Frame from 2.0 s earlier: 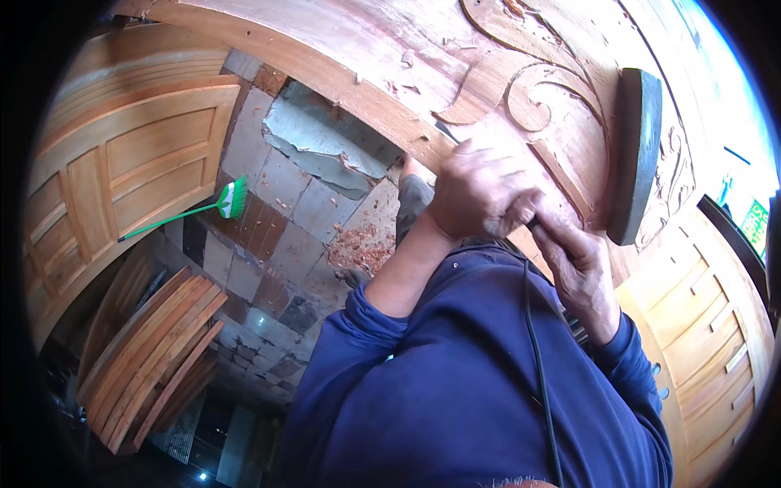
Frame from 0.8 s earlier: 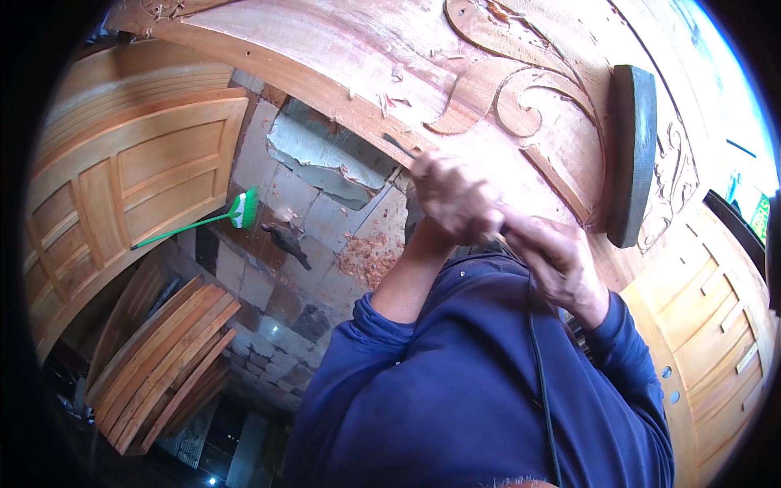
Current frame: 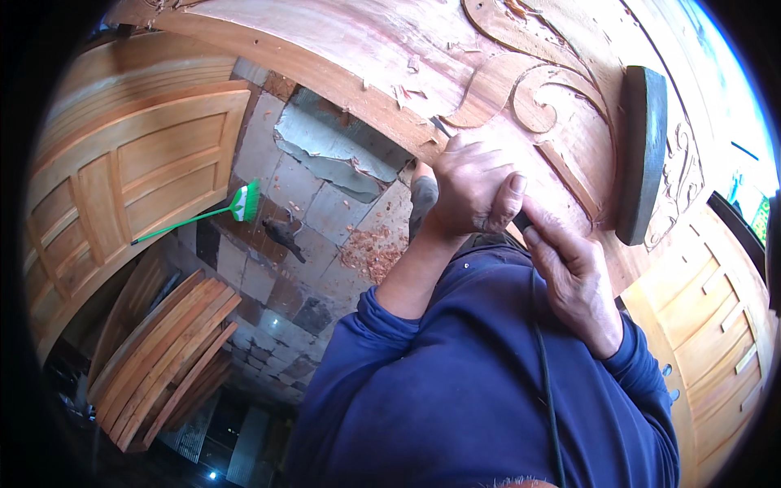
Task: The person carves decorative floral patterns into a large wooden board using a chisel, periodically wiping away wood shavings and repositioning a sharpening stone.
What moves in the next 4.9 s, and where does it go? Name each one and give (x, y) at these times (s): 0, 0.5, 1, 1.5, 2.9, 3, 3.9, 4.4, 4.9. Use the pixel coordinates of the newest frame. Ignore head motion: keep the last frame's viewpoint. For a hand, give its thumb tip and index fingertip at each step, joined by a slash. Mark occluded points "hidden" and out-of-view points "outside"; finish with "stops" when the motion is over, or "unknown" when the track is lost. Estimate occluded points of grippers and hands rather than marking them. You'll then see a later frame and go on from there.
black-handled carving chisel: (503, 199) (515, 207) (494, 186) (517, 207) (507, 196) (481, 187) (568, 184) (526, 203) (535, 215)
left hand: (526, 178)/(516, 175) (536, 193)/(526, 192) (520, 173)/(510, 172) (537, 190)/(528, 185) (527, 178)/(516, 173) (525, 201)/(520, 171) (506, 202)/(514, 167) (549, 222)/(540, 181) (555, 226)/(546, 193)
right hand: (535, 245)/(525, 212) (543, 250)/(533, 218) (528, 230)/(520, 200) (545, 245)/(536, 213) (530, 236)/(522, 206) (521, 234)/(513, 204) (582, 233)/(584, 202) (546, 237)/(539, 208) (556, 245)/(548, 218)

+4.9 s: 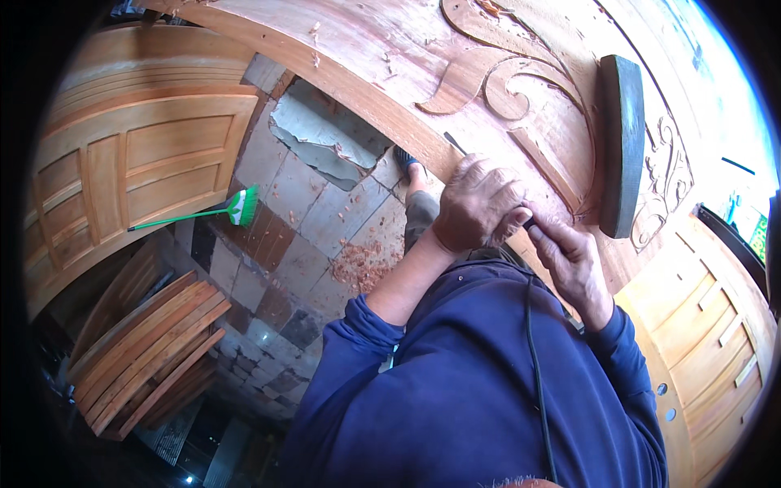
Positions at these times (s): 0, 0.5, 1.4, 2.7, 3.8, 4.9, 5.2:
black-handled carving chisel: (512, 205) (490, 176) (478, 88) (543, 165) (449, 206) (476, 173) (490, 207)
left hand: (531, 213)/(523, 183) (514, 209)/(510, 159) (513, 219)/(504, 145) (531, 187)/(559, 141) (498, 207)/(483, 195) (507, 200)/(526, 180) (503, 228)/(503, 211)
right hand: (535, 236)/(526, 210) (515, 204)/(506, 179) (497, 104)/(483, 85) (552, 195)/(561, 154) (460, 221)/(459, 194) (485, 227)/(505, 185) (490, 242)/(507, 222)

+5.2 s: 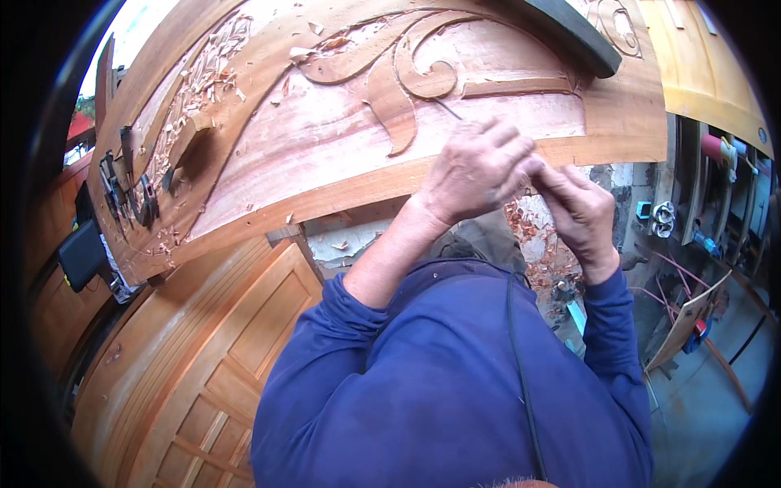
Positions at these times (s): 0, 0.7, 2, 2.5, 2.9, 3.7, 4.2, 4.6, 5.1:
black-handled carving chisel: (512, 161) (542, 202) (409, 13) (384, 19) (407, 10) outside (436, 7) (447, 18) (444, 13)
left hand: (537, 166)/(524, 153) (550, 190)/(519, 193) (355, 167)/(329, 139) (357, 167)/(327, 139) unknown
right hand: (541, 184)/(534, 159) (586, 248)/(575, 196) outside outside outside outside outside outside outside

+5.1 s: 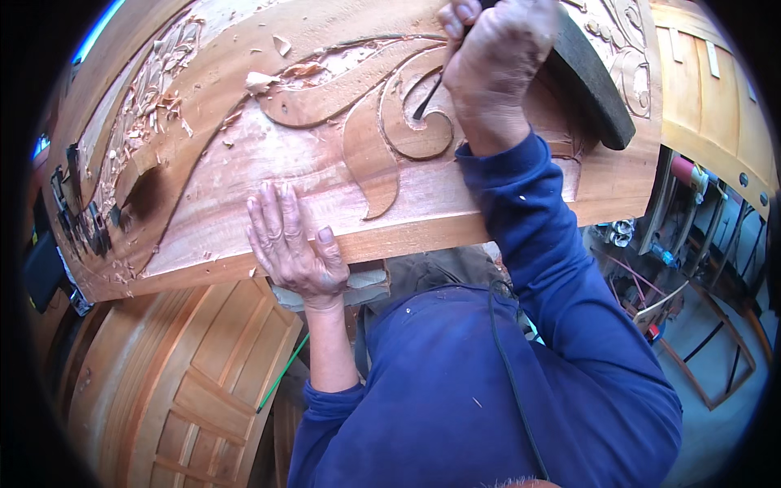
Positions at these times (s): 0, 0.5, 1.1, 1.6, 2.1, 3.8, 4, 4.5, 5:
black-handled carving chisel: (459, 49) (467, 59) (398, 54) (616, 112) (561, 262) (372, 256) (345, 254) (323, 239) (369, 257)
right hand: outside outside outside (675, 115)/(638, 37) (547, 279)/(566, 261) (368, 291)/(367, 254) (347, 283)/(351, 242) (303, 278)/(317, 235) (350, 302)/(367, 261)

